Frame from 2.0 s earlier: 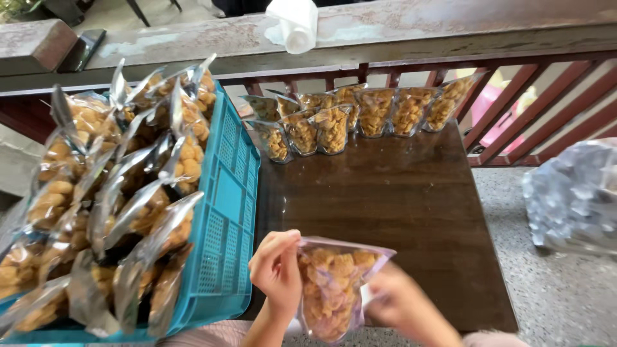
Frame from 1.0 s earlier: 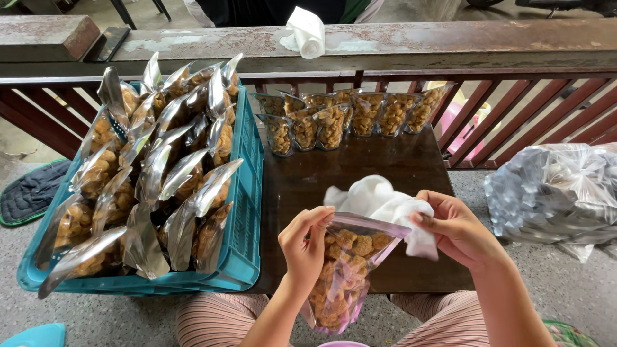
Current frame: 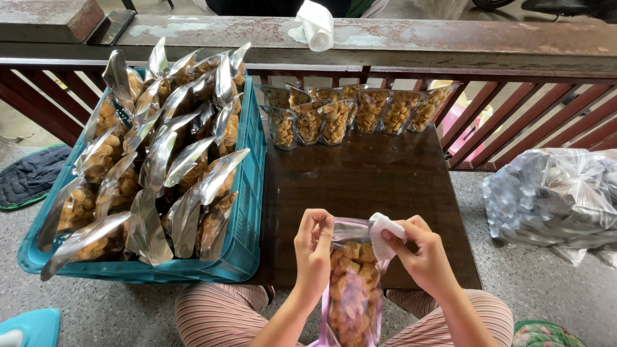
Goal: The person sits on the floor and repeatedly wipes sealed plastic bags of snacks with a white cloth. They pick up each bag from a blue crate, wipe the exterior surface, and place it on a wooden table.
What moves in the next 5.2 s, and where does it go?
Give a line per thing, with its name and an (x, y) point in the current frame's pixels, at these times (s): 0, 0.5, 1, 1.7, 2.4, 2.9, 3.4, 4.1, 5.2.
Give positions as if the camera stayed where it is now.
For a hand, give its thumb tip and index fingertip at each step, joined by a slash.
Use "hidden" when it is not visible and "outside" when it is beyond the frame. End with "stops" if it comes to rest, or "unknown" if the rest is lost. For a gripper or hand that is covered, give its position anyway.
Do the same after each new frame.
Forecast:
white cloth: (384, 236) (377, 251) (388, 259) (362, 246) (353, 242) (382, 263) (391, 253) (367, 247) (362, 251)
clear and silver snack bag: (353, 284) (346, 300) (347, 305) (349, 314) (355, 317) (363, 317) (356, 315) (347, 311) (326, 304)
left hand: (331, 218)/(333, 223) (335, 239)/(331, 236) (348, 238)/(340, 239) (350, 251)/(346, 246) (350, 254)/(360, 255) (365, 258)/(376, 251) (352, 249)/(366, 251) (338, 249)/(347, 244) (335, 233)/(338, 229)
right hand: (387, 241)/(384, 233) (379, 254)/(373, 251) (398, 245)/(387, 249) (371, 265)/(373, 248) (373, 271)/(359, 256) (379, 279)/(366, 264) (400, 279)/(391, 259) (396, 268)/(384, 253) (377, 258)/(374, 243)

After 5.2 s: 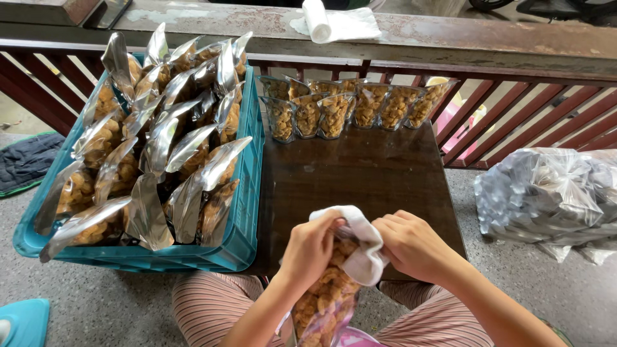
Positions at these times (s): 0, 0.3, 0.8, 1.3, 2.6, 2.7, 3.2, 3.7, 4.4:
white cloth: (361, 243) (374, 251) (371, 246) (345, 227) (364, 227) (361, 219) (370, 220) (363, 222) (358, 234)
clear and silver snack bag: (326, 294) (337, 297) (323, 276) (331, 286) (334, 188) (332, 189) (321, 197) (337, 214) (335, 188)
left hand: (335, 224)/(338, 221) (348, 227)/(351, 223) (320, 210)/(319, 210) (337, 228)/(342, 224) (302, 210)/(332, 187) (307, 220)/(332, 192) (303, 229)/(323, 201) (327, 247)/(330, 209) (316, 219)/(327, 187)
right hand: (376, 250)/(373, 235) (378, 251)/(373, 232) (387, 249)/(385, 239) (360, 239)/(358, 227) (335, 242)/(344, 209) (331, 233)/(344, 195) (348, 246)/(343, 225) (348, 233)/(361, 203) (330, 248)/(339, 219)

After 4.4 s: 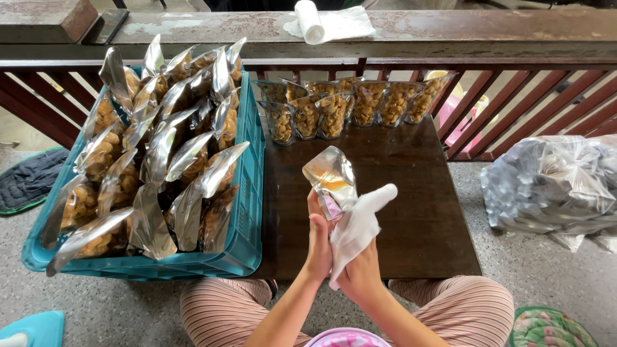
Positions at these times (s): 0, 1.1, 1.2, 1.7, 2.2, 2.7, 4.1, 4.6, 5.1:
white cloth: (357, 229) (353, 244) (351, 240) (370, 200) (370, 262) (378, 222) (374, 195) (338, 231) (321, 239)
clear and silver snack bag: (332, 185) (336, 191) (332, 192) (352, 195) (351, 186) (374, 134) (349, 117) stops
left hand: (313, 217)/(324, 185) (290, 186)/(318, 169) (294, 188)/(329, 172) (351, 229)/(332, 188) (343, 189)/(335, 169) (362, 145)/(356, 130) (363, 164)/(362, 175) (324, 179)/(325, 174) (161, 94)/(156, 103)
right hand: (329, 245)/(337, 215) (352, 281)/(344, 258) (348, 277)/(335, 253) (343, 225)/(354, 199) (371, 242)/(377, 229) (372, 154)/(376, 140) (387, 185)/(391, 145) (346, 223)/(340, 206) (310, 226)/(306, 211)

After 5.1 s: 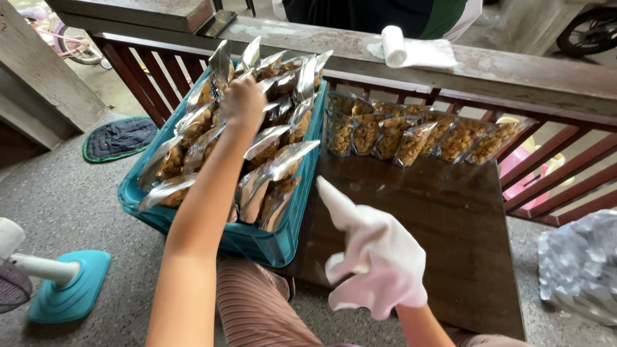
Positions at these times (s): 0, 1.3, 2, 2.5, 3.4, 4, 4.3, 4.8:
white cloth: (376, 255) (450, 317) (447, 297) (441, 280) (434, 272) (433, 261) (440, 276) (449, 275)
clear and silver snack bag: (222, 69) (389, 324) (394, 336) (396, 330) (377, 302) (379, 302) (377, 294) (388, 297)
left hand: (259, 91)/(253, 98) (387, 245)/(388, 256) (407, 273)/(405, 271) (399, 262)/(408, 262) (397, 235)/(397, 241) (395, 253)/(404, 245) (391, 242)/(387, 245) (404, 243)/(399, 250)
right hand: (368, 240)/(366, 225) (428, 316)/(440, 286) (426, 303)/(430, 284) (409, 309)/(405, 287) (419, 283)/(427, 252) (406, 273)/(403, 259) (415, 286)/(413, 267) (428, 271)/(428, 249)

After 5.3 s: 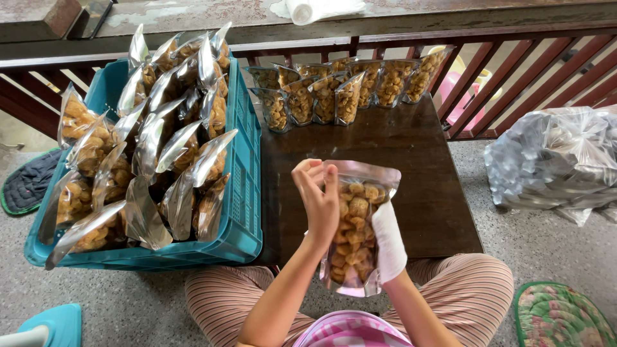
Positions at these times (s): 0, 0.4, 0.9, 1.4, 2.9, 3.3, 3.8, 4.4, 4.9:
white cloth: (389, 241) (357, 233) (372, 211) (364, 219) (363, 255) (356, 249) (391, 224) (380, 232) (401, 218)
clear and silver snack bag: (357, 229) (340, 177) (337, 202) (329, 191) (323, 176) (351, 174) (366, 191) (373, 155) (403, 130)
left hand: (336, 168)/(328, 164) (331, 195)/(341, 170) (323, 226)/(345, 197) (333, 224)/(324, 189) (286, 187)/(308, 171) (308, 215)/(348, 186) (340, 223)/(356, 189) (345, 163)/(340, 146) (395, 129)/(393, 119)
right hand: (379, 202)/(363, 191) (343, 223)/(346, 199) (335, 207)/(346, 183) (324, 226)/(326, 205) (357, 230)/(349, 217) (332, 221)/(366, 175) (367, 171)/(405, 152) (368, 219)/(386, 192) (394, 160)/(393, 153)

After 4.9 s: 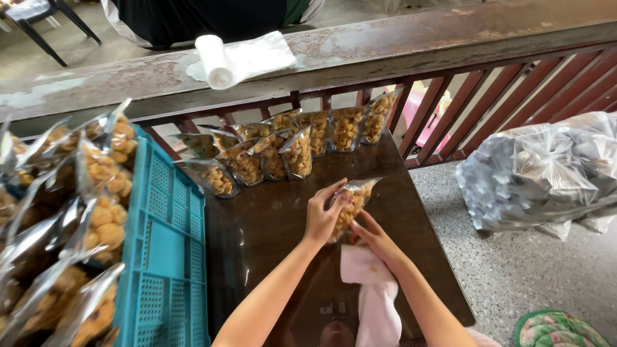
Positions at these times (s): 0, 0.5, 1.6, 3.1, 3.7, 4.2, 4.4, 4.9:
white cloth: (374, 294) (363, 248) (308, 328) (138, 238) outside outside outside outside
clear and silver snack bag: (351, 207) (330, 142) (325, 137) stops
left hand: (346, 196)/(343, 181) (321, 152)/(311, 155) (251, 250)/(251, 232) outside outside outside outside outside
right hand: (354, 224)/(353, 210) (328, 162)/(340, 151) outside/(347, 338) (82, 218)/(101, 195) outside/(165, 322) outside outside outside

